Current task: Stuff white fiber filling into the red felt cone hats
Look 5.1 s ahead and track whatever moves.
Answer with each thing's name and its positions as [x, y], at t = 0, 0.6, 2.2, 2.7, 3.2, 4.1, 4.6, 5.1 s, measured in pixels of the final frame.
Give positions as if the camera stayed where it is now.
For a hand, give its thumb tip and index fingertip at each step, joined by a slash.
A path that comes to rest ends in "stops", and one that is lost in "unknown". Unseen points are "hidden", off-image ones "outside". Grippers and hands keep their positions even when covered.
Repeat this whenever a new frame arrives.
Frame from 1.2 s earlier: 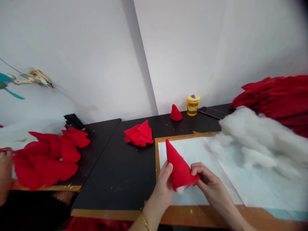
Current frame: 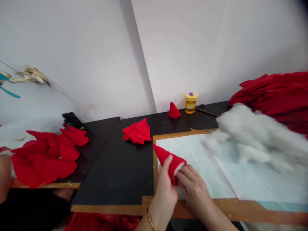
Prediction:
red felt cone hat: [169, 162] [169, 163] [165, 145] hidden hidden hidden hidden hidden
red felt cone hat: hidden hidden hidden [145, 140] [160, 142] [190, 146] [176, 163] [186, 157]
small tuft of white fiber: hidden hidden hidden hidden hidden [211, 140] [187, 166] hidden
left hand: [173, 156]/[173, 159] [177, 162]/[167, 153] [169, 138]/[170, 141] unknown
right hand: [177, 175]/[173, 181] [176, 173]/[173, 167] [180, 160]/[168, 154] [167, 151]/[163, 153] [139, 129]/[141, 129] [220, 148]/[208, 143] [185, 165]/[183, 169] [181, 168]/[185, 176]

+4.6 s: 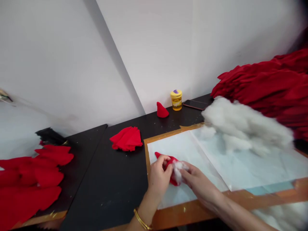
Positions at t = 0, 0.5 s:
red felt cone hat: [168, 167] [178, 159]
left hand: [169, 164]/[172, 162] [190, 172]/[189, 179]
right hand: [177, 169]/[176, 173] [175, 172]/[179, 180]

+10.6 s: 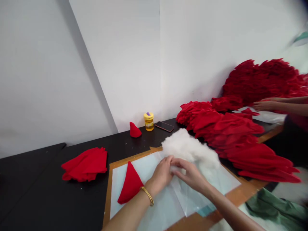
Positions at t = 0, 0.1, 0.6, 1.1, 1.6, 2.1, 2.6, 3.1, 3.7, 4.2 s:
large pile of white fiber: [192, 150] [192, 150] [198, 147] [194, 151] [194, 151] [197, 148] [196, 148] [199, 152] stops
handful of white fiber: [177, 169] [178, 172] [142, 179] [149, 171] [178, 169] [165, 182] [150, 178] [160, 182] [167, 187] [153, 180]
left hand: [173, 174]/[176, 159] [172, 173]/[178, 167] [135, 190]/[141, 178] [147, 177]/[146, 164] [176, 175]/[179, 161] [159, 183]/[166, 181] [147, 177]/[143, 163] [151, 188]/[155, 179] [160, 193]/[159, 179] [147, 184]/[146, 163]
right hand: [179, 169]/[172, 164] [184, 160]/[179, 152] [185, 145]/[186, 143] [185, 162]/[182, 153] [183, 167]/[177, 165] [187, 143]/[188, 140] [193, 144]/[193, 136] [165, 172]/[164, 170] [174, 156]/[173, 158] [170, 197]/[157, 189]

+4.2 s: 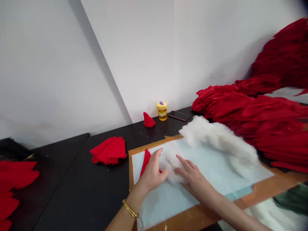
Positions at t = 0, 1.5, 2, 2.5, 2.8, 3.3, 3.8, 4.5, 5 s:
red felt cone hat: [146, 163] [146, 163] [146, 163] [146, 163] [146, 163] [146, 163] [146, 163] [146, 163] [150, 169]
handful of white fiber: [171, 166] [179, 170] [189, 178] [187, 171] [187, 171] [182, 169] [176, 173] [177, 179] [174, 178]
left hand: [165, 168]/[163, 150] [164, 173]/[170, 167] [175, 181]/[183, 167] [173, 176]/[180, 164] [173, 174]/[180, 169] [168, 179]/[168, 153] [168, 183]/[172, 161] [167, 181]/[173, 180] [144, 182]/[150, 176]
right hand: [188, 181]/[175, 173] [193, 171]/[182, 162] [197, 168]/[191, 167] [193, 158]/[193, 162] [192, 158]/[191, 161] [198, 178]/[194, 153] [176, 185]/[173, 161] [180, 188]/[167, 162] [178, 178]/[171, 176]

